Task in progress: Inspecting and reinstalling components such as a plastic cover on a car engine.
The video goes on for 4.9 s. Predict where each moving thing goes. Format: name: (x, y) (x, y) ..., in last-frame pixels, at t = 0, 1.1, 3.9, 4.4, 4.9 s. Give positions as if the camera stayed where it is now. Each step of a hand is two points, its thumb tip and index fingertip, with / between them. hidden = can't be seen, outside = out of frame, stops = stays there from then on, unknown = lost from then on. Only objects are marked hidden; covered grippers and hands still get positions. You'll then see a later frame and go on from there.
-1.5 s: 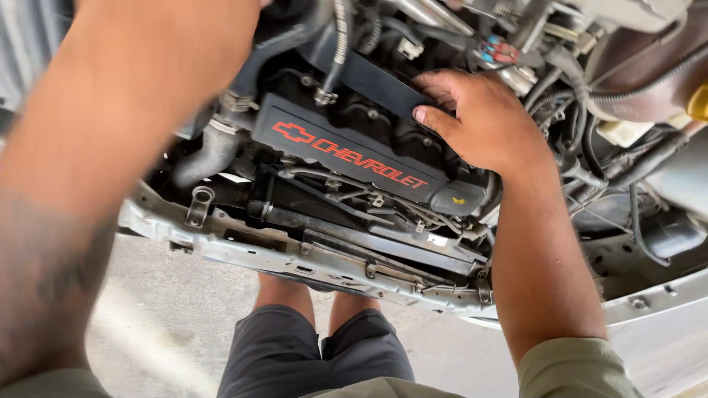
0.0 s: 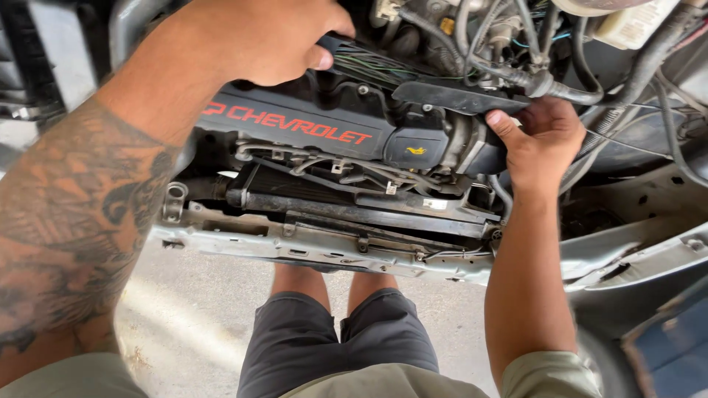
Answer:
long black plastic wiring cover: (470, 99) (390, 69) (382, 70) (397, 77) (385, 60)
left hand: (325, 65)/(343, 49) (328, 50)/(370, 38) unknown
right hand: (488, 113)/(521, 98) (460, 120)/(478, 87) (461, 112)/(467, 83) (464, 107)/(487, 87) (475, 101)/(485, 81)

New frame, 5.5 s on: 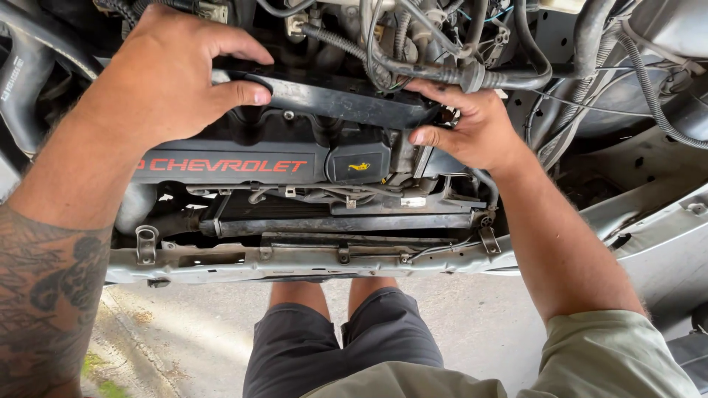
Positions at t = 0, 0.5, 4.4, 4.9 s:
long black plastic wiring cover: (326, 101) (310, 94) (348, 74) (328, 69)
right hand: (413, 140)/(410, 89) (390, 124)/(385, 88) (425, 84)/(413, 62) (420, 88)/(434, 92)

